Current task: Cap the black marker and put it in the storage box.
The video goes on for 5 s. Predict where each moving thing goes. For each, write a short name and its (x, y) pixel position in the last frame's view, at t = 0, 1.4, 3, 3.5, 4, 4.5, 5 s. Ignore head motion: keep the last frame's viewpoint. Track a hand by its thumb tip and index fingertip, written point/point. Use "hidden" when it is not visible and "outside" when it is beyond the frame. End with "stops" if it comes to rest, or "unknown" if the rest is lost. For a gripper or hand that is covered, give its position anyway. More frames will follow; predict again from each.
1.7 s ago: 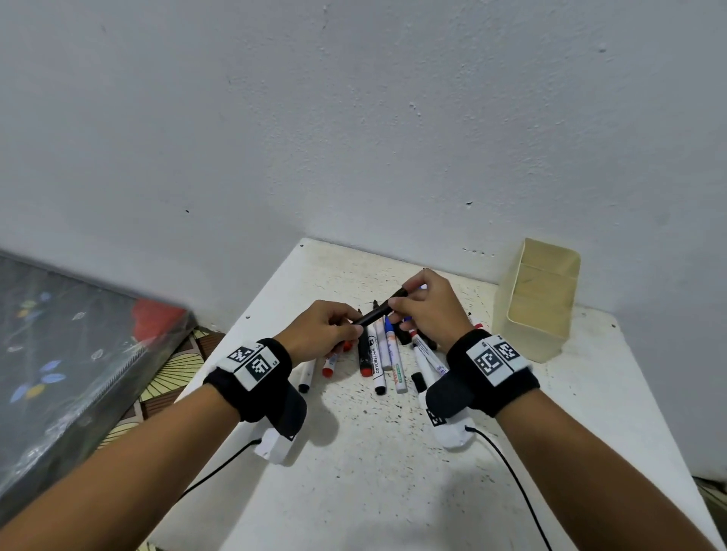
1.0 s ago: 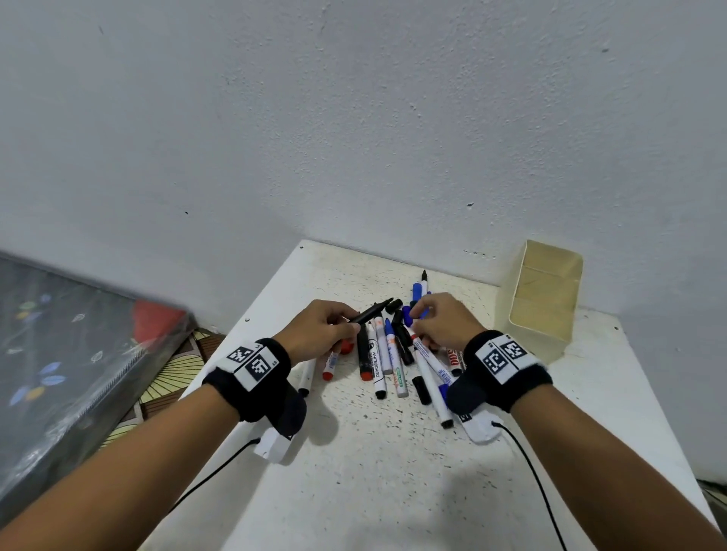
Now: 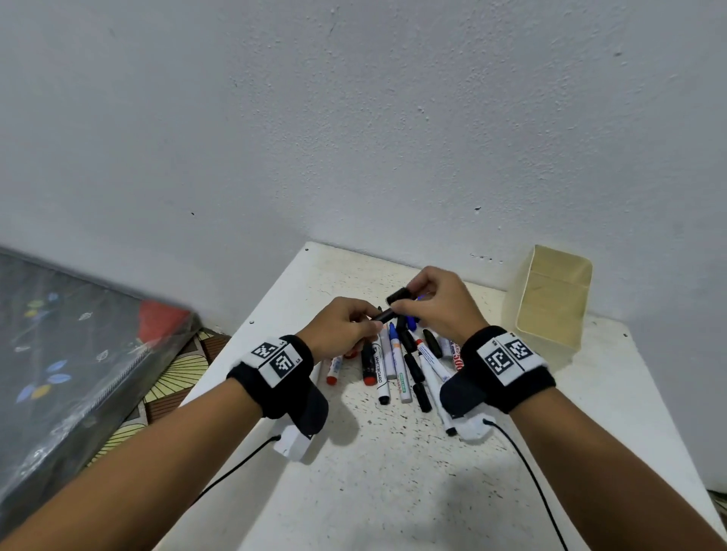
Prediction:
black marker: (383, 316) (350, 293) hidden hidden (574, 279) hidden hidden
black marker cap: (399, 296) (388, 264) hidden hidden (582, 273) hidden hidden
left hand: (379, 323)/(384, 328) (338, 305)/(343, 306) unknown
right hand: (396, 303)/(407, 293) (388, 260)/(388, 254) unknown

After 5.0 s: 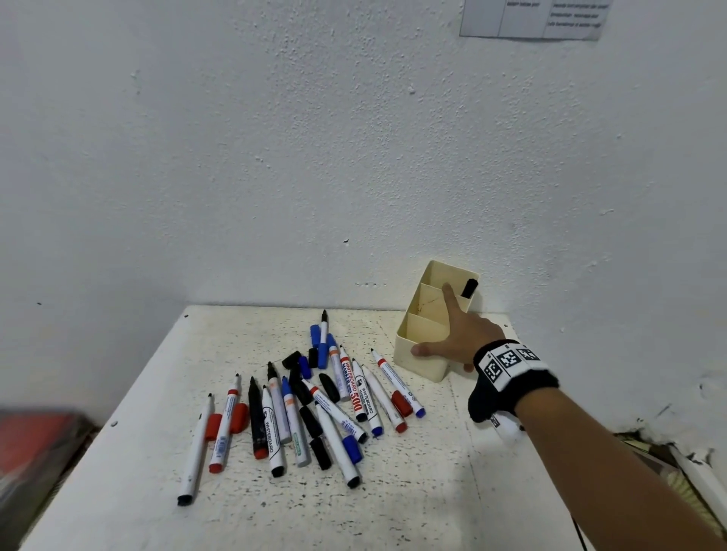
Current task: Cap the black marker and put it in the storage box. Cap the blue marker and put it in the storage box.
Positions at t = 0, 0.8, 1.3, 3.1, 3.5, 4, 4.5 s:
white-barrelled blue marker with red print: (399, 384) (399, 384) (399, 384) (399, 384) (383, 371) (256, 394) (285, 393)
blue marker cap: (352, 449) (352, 449) (352, 449) (352, 449) (352, 449) (351, 446) (345, 356)

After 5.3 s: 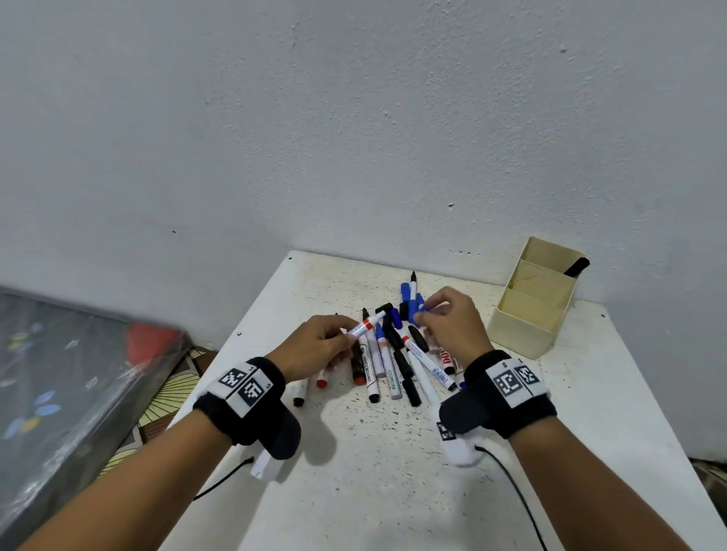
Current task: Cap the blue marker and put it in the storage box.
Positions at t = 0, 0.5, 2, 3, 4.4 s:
white-barrelled blue marker with red print: (359, 329) (322, 322) (345, 329) (318, 337) (346, 327)
blue marker cap: (423, 309) hidden (433, 354) stops
dark blue marker cap: (396, 318) (398, 319) (371, 315) (391, 317) (391, 317)
light blue marker cap: (406, 292) (406, 292) (406, 292) (403, 291) (377, 312)
left hand: (353, 335)/(365, 340) (314, 325)/(327, 327) (335, 334)/(350, 331) (327, 346)/(322, 330) (343, 332)/(347, 331)
right hand: (417, 316)/(424, 311) (400, 310)/(397, 302) (384, 319)/(380, 315) (404, 318)/(410, 304) (377, 314)/(366, 309)

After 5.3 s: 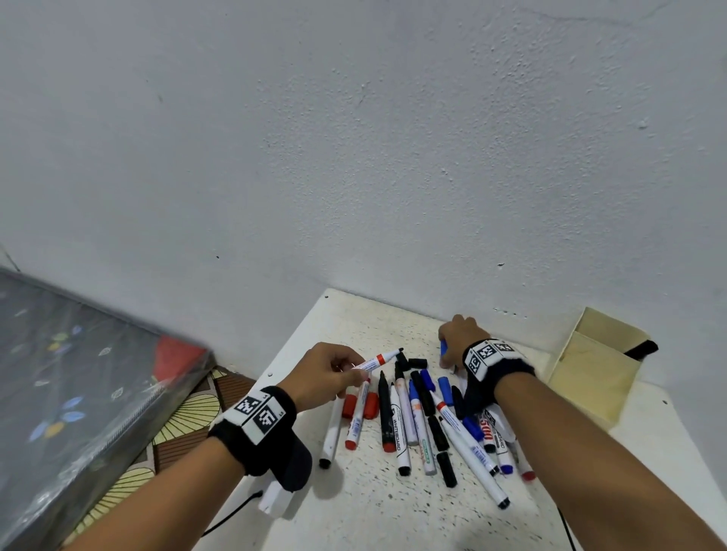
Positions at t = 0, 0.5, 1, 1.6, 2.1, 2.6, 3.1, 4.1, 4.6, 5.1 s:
white-barrelled blue marker with red print: (371, 364) (389, 366) (408, 378) (407, 381) (414, 386) (420, 388) (423, 388) (380, 370) (383, 373) (401, 377)
blue marker cap: (471, 428) (471, 428) (471, 428) (474, 427) (480, 370) (455, 377) (450, 378) (468, 417) (476, 435) (476, 435)
light blue marker cap: (445, 391) (445, 391) (445, 391) (445, 391) (445, 391) (445, 391) hidden hidden (452, 355) (459, 337)
light blue marker cap: (443, 347) (452, 347) (432, 373) (451, 376) stops
left hand: (365, 373)/(367, 370) (385, 374)/(387, 372) (411, 385)/(409, 383) (407, 389)/(406, 387) (413, 394)/(413, 391) (420, 394)/(423, 394) (424, 392)/(424, 396) (376, 375)/(377, 381) (380, 377)/(383, 382) (399, 382)/(403, 386)
right hand: (444, 363)/(446, 341) (457, 341)/(440, 344) (437, 359)/(435, 367) (488, 441)/(468, 413) (464, 384)/(487, 371) (454, 367)/(472, 371) (457, 366)/(469, 377) (448, 387)/(444, 374) (452, 362)/(443, 347) (441, 348)/(443, 339)

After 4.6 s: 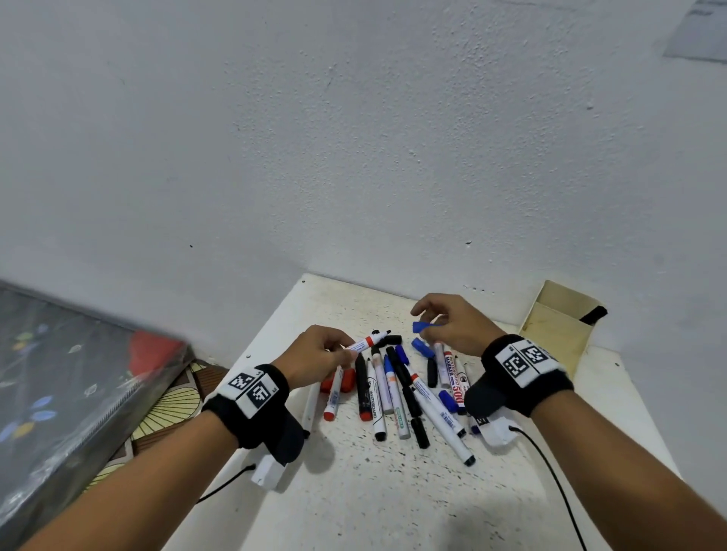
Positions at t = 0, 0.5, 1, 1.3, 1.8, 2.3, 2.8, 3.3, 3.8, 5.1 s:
white-barrelled blue marker with red print: (358, 347) (375, 349) (368, 348) (359, 349) (350, 347) (352, 344) (349, 347) (350, 346) (358, 344) (350, 345)
dark blue marker cap: (401, 354) (401, 354) (401, 354) (401, 354) (401, 354) (401, 354) (401, 351) (397, 322) (379, 333) (400, 355)
light blue marker cap: (423, 326) (427, 307) (434, 329) (418, 365) stops
light blue marker cap: (423, 348) (423, 348) (423, 348) (423, 348) (398, 333) (398, 325) (408, 337) (419, 349) hidden (389, 327)
left hand: (355, 351)/(359, 356) (374, 354)/(377, 357) (365, 354)/(368, 356) (354, 354)/(359, 356) (346, 353)/(350, 353) (350, 348)/(353, 349) (346, 351)/(349, 352) (345, 353)/(349, 352) (357, 349)/(359, 350) (346, 350)/(350, 352)
right hand: (424, 334)/(415, 320) (413, 321)/(414, 312) (417, 343)/(423, 330) (429, 333)/(423, 329) (406, 338)/(393, 331) (400, 328)/(388, 320) (405, 356)/(396, 343) (388, 332)/(401, 316) (387, 323)/(398, 321) (397, 328)/(395, 327)

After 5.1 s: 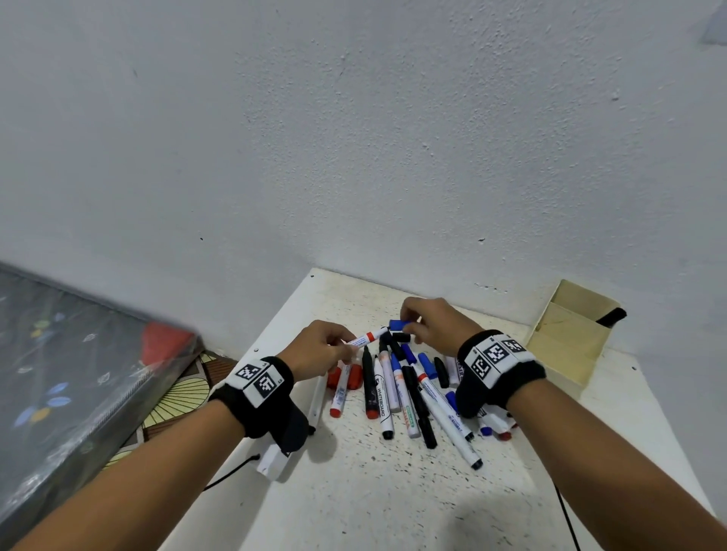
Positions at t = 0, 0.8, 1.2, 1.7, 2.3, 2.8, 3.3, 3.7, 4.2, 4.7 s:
white-barrelled blue marker with red print: (358, 342) (367, 347) (398, 360) (395, 355) (396, 355) (390, 365) (382, 354) (381, 355) (445, 318) hidden
blue marker cap: (453, 400) (453, 400) (453, 400) (474, 356) (449, 345) (428, 365) (419, 355) (419, 353) (496, 302) hidden
light blue marker cap: (398, 325) (432, 352) stops
left hand: (354, 347)/(358, 349) (361, 353)/(365, 355) (397, 363)/(401, 361) (392, 360)/(397, 359) (391, 361)/(397, 359) (389, 370)/(397, 362) (380, 365)/(387, 352) (382, 363)/(386, 356) (401, 353)/(397, 291) unknown
right hand: (405, 326)/(404, 325) (449, 357)/(441, 351) (464, 409)/(448, 387) (472, 360)/(460, 342) (438, 351)/(431, 339) (418, 374)/(411, 357) (415, 360)/(410, 352) (414, 356)/(406, 349) (487, 306)/(492, 293) unknown

